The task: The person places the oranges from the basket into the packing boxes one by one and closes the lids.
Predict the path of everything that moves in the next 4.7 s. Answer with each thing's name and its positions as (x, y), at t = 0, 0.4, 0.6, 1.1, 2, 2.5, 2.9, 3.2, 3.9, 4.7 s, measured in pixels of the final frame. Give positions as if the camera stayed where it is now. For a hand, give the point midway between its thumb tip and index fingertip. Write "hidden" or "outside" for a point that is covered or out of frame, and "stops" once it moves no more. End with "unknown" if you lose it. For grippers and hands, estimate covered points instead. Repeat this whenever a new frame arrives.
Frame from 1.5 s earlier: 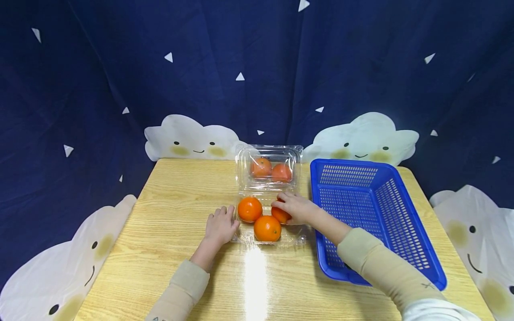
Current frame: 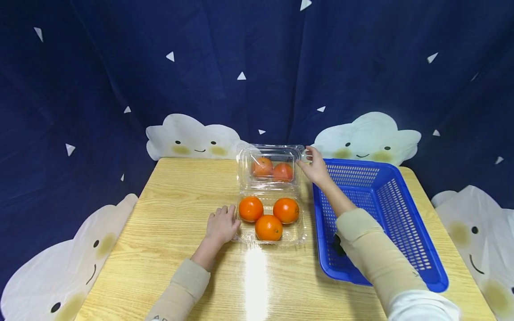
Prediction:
left hand: (239, 215) (239, 215) (239, 215) (239, 215) (239, 216) (239, 216) (239, 215) (239, 215) (234, 214) (236, 229)
right hand: (304, 154) (302, 154) (301, 154) (303, 155) (307, 167) (310, 183) (308, 196) (308, 205) (306, 218) (307, 229)

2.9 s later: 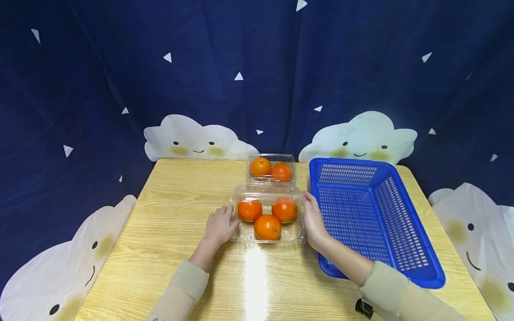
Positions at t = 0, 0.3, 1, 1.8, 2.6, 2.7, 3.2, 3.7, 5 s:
left hand: (238, 215) (237, 215) (233, 214) (235, 229) (235, 239) (235, 239) (234, 240) (234, 239) (246, 226)
right hand: (306, 195) (306, 204) (304, 217) (305, 228) (301, 236) (300, 237) (300, 238) (300, 236) (286, 226)

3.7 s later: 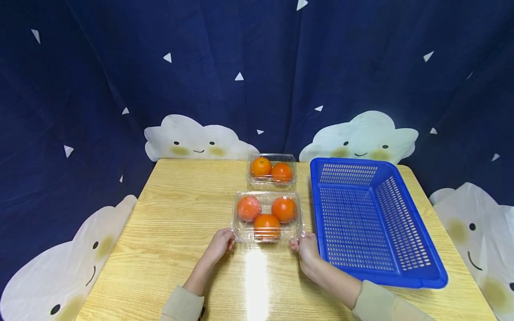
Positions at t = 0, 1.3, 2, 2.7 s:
clear plastic clamshell box: (267, 218) (267, 216) (267, 214) (269, 207)
left hand: (235, 239) (247, 226) (251, 223) (254, 216)
right hand: (301, 236) (287, 226) (286, 224) (288, 217)

